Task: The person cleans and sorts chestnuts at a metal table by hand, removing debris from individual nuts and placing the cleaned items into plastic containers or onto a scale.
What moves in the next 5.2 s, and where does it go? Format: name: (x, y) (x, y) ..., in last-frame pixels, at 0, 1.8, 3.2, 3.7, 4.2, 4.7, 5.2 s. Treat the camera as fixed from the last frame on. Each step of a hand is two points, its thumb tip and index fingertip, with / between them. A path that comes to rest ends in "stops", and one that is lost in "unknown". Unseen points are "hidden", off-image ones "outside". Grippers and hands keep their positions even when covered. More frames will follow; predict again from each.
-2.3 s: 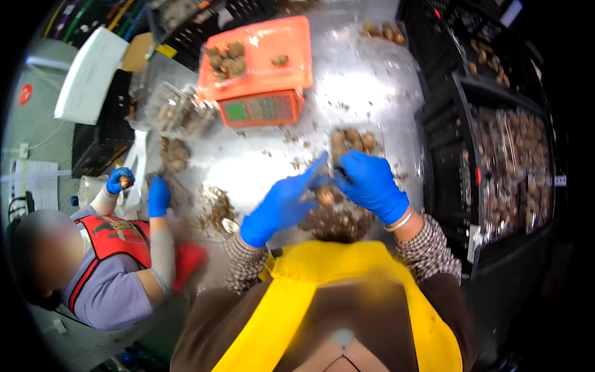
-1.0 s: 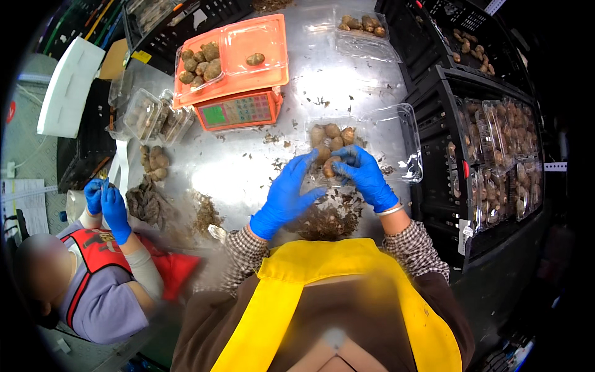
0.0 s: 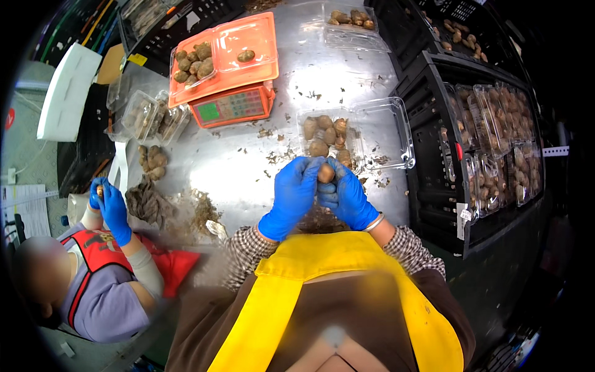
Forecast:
small brown taro-like nut with trimmed pale end: (325, 173) (313, 162) (309, 164) (311, 166) (306, 159) (296, 155) (306, 161)
left hand: (318, 164)/(320, 162) (316, 177)/(309, 152) (310, 173)/(312, 145) (309, 173)/(316, 154) (304, 167)/(310, 158) (292, 160)/(303, 147) (298, 164)/(307, 156)
right hand: (331, 157)/(323, 173) (323, 169)/(322, 155) (325, 169)/(322, 160) (324, 172)/(322, 162) (321, 168)/(320, 155) (317, 178)/(321, 169) (319, 161)/(317, 152)

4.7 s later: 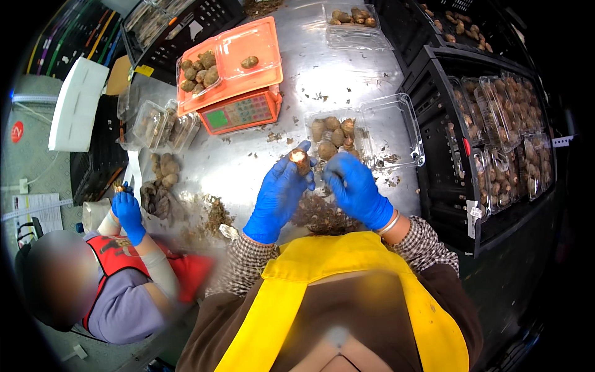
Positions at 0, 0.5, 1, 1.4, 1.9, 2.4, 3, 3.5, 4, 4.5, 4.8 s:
small brown taro-like nut with trimmed pale end: (299, 160) (309, 165) (312, 164) (310, 168) (308, 174) (310, 178) (312, 181) (314, 193) (310, 194) (310, 191) (311, 186)
left hand: (295, 164)/(306, 151) (301, 168)/(310, 160) (304, 167)/(314, 152) (301, 171)/(312, 155) (300, 175)/(308, 163) (303, 179)/(309, 164) (308, 183)/(313, 167) (306, 183)/(313, 177) (301, 179)/(310, 175) (299, 174)/(311, 176) (297, 172)/(311, 174)
right hand: (321, 181)/(324, 172) (322, 165)/(319, 156) (323, 169)/(327, 161) (328, 165)/(330, 160) (324, 177)/(322, 167) (327, 179)/(324, 169) (325, 181)/(324, 173) (323, 191)/(323, 183) (322, 190)/(317, 178) (322, 190)/(315, 177) (322, 190)/(313, 172)

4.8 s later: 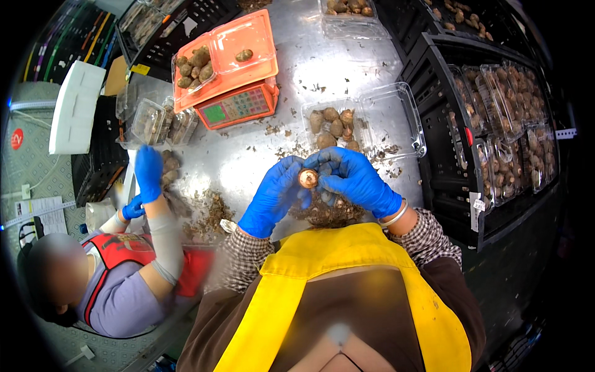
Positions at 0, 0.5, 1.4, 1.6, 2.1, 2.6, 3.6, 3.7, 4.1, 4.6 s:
small brown taro-like nut with trimmed pale end: (308, 179) (309, 173) (309, 173) (309, 172) (309, 174) (309, 178) (302, 166) (301, 165) stops
left hand: (294, 165)/(308, 166) (293, 163)/(304, 162) (293, 161)/(309, 162) (293, 161)/(309, 164) (294, 160)/(318, 165) (293, 162)/(315, 169) (291, 161)/(305, 159) (289, 159)/(302, 157) (282, 156)/(296, 155) (287, 158)/(290, 154)
right hand: (319, 183)/(310, 164) (316, 183)/(308, 161) (320, 179)/(306, 162) (320, 177)/(306, 161) (320, 177)/(308, 163) (321, 177)/(311, 167) (315, 171)/(315, 161) (312, 170)/(315, 165) (310, 177)/(319, 162) (306, 193)/(312, 191)

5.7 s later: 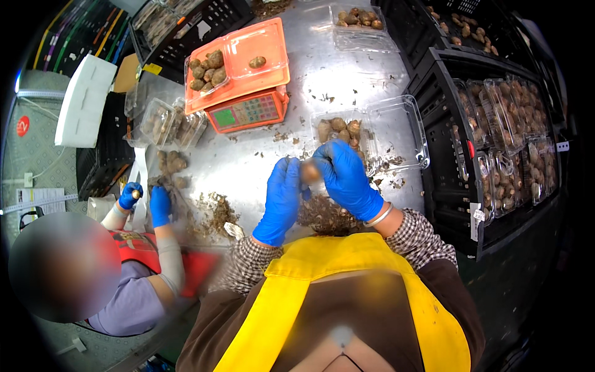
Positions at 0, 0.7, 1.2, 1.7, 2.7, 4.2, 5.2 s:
small brown taro-like nut with trimmed pale end: (310, 173) (300, 175) (297, 167) (286, 158) (207, 84) stops
large round brown taro-like nut: (332, 150) (332, 150) (332, 150) (332, 150) (332, 150) (321, 178) (323, 170)
small dark paring blade: hidden (321, 166) (319, 168) hidden hidden (341, 170) hidden
left hand: (293, 163)/(303, 167) (280, 161)/(296, 165) (279, 156)/(290, 161) (268, 149)/(281, 153) (286, 200)/(287, 186) (327, 193)/(317, 158) (329, 181)/(319, 158)
right hand: (318, 160)/(321, 158) (316, 170)/(313, 162) (314, 169)/(310, 160) (315, 193)/(313, 188) (295, 210)/(287, 195) (324, 171)/(329, 164) (334, 159)/(325, 155)

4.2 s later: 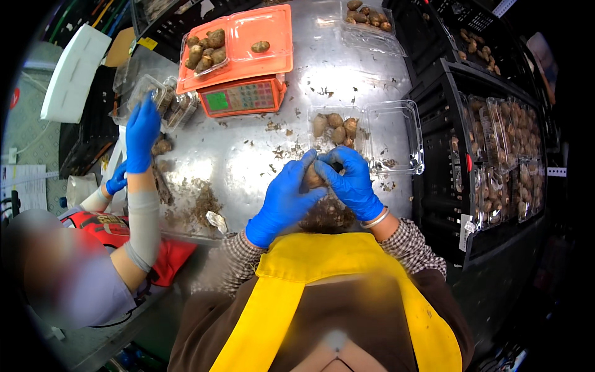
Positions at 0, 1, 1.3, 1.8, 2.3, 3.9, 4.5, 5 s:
large round brown taro-like nut: (314, 174) (318, 166) (317, 165) (311, 173) (306, 170) stops
small dark paring blade: (336, 167) hidden hidden hidden hidden (337, 168) (335, 162) (329, 156)
left hand: (319, 190)/(313, 153) (323, 178)/(314, 153) (321, 181)/(307, 149) (311, 185)/(309, 154) (311, 183)/(306, 150) (305, 179)/(296, 148) (305, 180)/(294, 147) (296, 174)/(297, 153)
right hand: (319, 167)/(324, 161) (332, 156)/(321, 150) (330, 156)/(328, 154) (319, 166)/(320, 161) (315, 180)/(317, 164) (324, 169)/(327, 163) (321, 160)/(325, 158) (324, 163)/(325, 153)

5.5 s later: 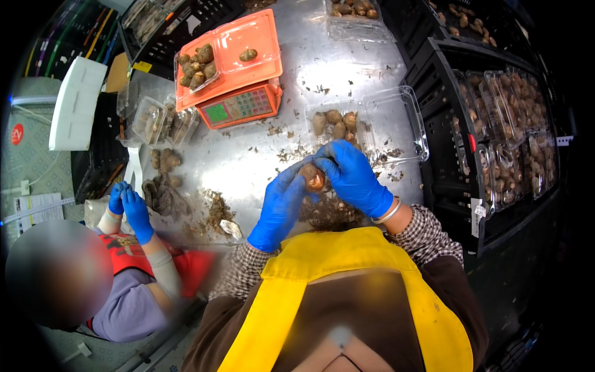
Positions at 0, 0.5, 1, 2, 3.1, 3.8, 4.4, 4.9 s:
large round brown taro-like nut: (312, 177) (305, 170) (307, 169) (303, 181) (301, 168) (298, 159) stops
small dark paring blade: (329, 162) (331, 170) (327, 173) (320, 177) (324, 176) (330, 167) (325, 166) hidden
left hand: (301, 177)/(309, 161) (301, 175)/(295, 154) (298, 173)/(300, 154) (287, 163)/(309, 169) (295, 163)/(293, 153) (286, 158)/(282, 146) (284, 169)/(281, 147) (294, 168)/(285, 143)
right hand: (320, 162)/(322, 157) (323, 175)/(323, 165) (326, 160)/(325, 152) (319, 184)/(314, 173) (316, 177)/(312, 166) (319, 170)/(324, 169) (315, 166)/(319, 168) (308, 166)/(318, 162)

